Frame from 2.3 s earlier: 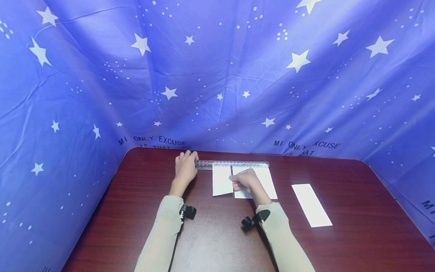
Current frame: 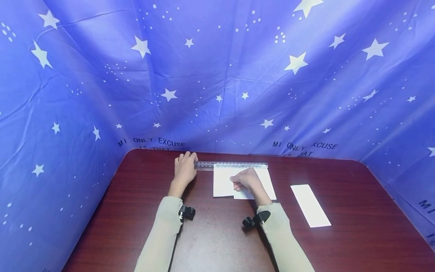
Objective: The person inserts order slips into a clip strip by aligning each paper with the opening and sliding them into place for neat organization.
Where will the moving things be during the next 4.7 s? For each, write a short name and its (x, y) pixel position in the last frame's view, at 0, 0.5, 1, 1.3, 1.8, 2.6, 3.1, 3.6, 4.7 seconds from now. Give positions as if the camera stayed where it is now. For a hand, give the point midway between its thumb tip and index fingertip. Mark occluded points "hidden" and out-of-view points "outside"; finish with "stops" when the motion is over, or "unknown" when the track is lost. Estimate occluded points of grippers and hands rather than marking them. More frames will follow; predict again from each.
right hand: (237, 181) (237, 181) (239, 179) (245, 166) (268, 159) (301, 185) (305, 188) (313, 199) (315, 197)

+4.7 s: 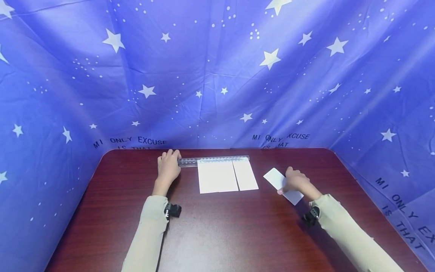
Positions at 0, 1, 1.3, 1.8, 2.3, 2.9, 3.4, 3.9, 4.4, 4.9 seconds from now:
white paper slip: (283, 186) (285, 184) (284, 185) (285, 182) (270, 170) (232, 163) (206, 163) (195, 171) (194, 172) (187, 175)
right hand: (292, 185) (290, 183) (295, 181) (298, 183) (285, 173) (250, 167) (223, 168) (213, 175) (213, 176) (203, 178)

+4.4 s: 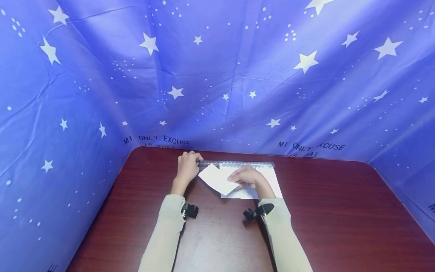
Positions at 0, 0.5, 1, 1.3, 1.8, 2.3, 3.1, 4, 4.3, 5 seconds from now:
white paper slip: (219, 179) (209, 181) (203, 181) (200, 181) (197, 181) stops
right hand: (234, 181) (224, 182) (217, 183) (213, 183) (210, 183) (211, 183) (211, 182) (210, 179) stops

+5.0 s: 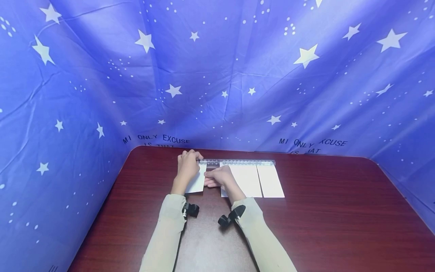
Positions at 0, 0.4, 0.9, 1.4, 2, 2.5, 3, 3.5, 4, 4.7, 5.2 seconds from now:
white paper slip: (196, 178) (198, 177) (198, 178) (201, 176) (202, 179) (203, 178) (205, 178) (206, 177) stops
right hand: (209, 175) (213, 176) (212, 176) (215, 176) (217, 176) (217, 177) (219, 177) (220, 178) stops

